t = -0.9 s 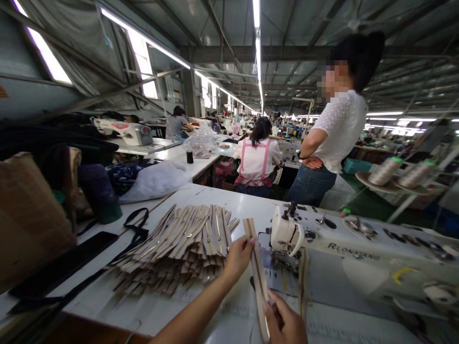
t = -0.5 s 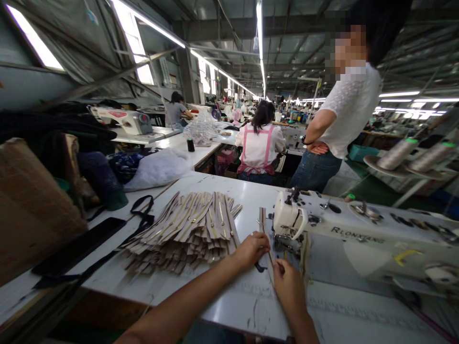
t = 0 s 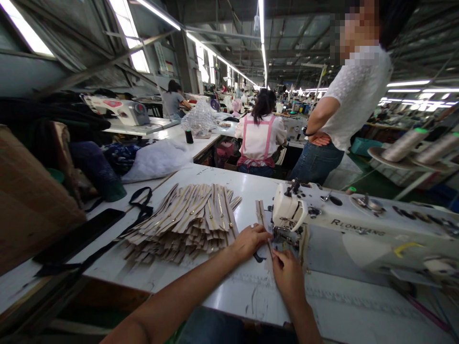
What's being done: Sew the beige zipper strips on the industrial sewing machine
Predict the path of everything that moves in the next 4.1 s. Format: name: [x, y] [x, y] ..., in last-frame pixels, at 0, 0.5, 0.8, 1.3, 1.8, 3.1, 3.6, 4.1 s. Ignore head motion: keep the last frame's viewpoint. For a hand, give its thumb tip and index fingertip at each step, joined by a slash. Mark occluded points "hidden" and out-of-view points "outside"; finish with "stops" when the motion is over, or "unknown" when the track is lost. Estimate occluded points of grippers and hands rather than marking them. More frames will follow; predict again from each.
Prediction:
left hand: [268, 240]/[274, 240] [268, 237]/[272, 239] [271, 231]/[273, 233] [273, 229]/[272, 233] [273, 228]/[272, 233] [272, 237]/[273, 235] [273, 248]/[279, 248] [273, 249]/[279, 249]
right hand: [277, 255]/[271, 250] [279, 258]/[272, 251] [279, 251]/[272, 243] [279, 249]/[275, 242] [279, 249]/[275, 242] [280, 250]/[274, 244] [281, 260]/[278, 256] [280, 262]/[276, 260]

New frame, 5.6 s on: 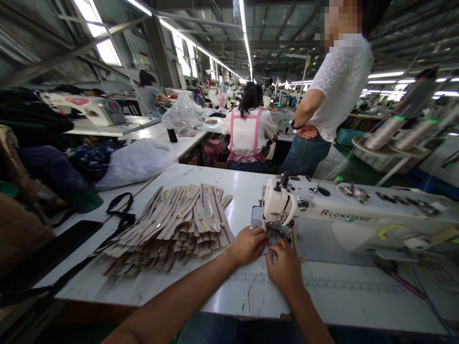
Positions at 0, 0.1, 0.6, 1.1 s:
left hand: [265, 243]/[270, 242] [266, 242]/[270, 239] [265, 241]/[269, 226] [263, 241]/[267, 225]
right hand: [273, 251]/[269, 249] [272, 248]/[269, 247] [271, 245]/[269, 234] [271, 247]/[266, 242]

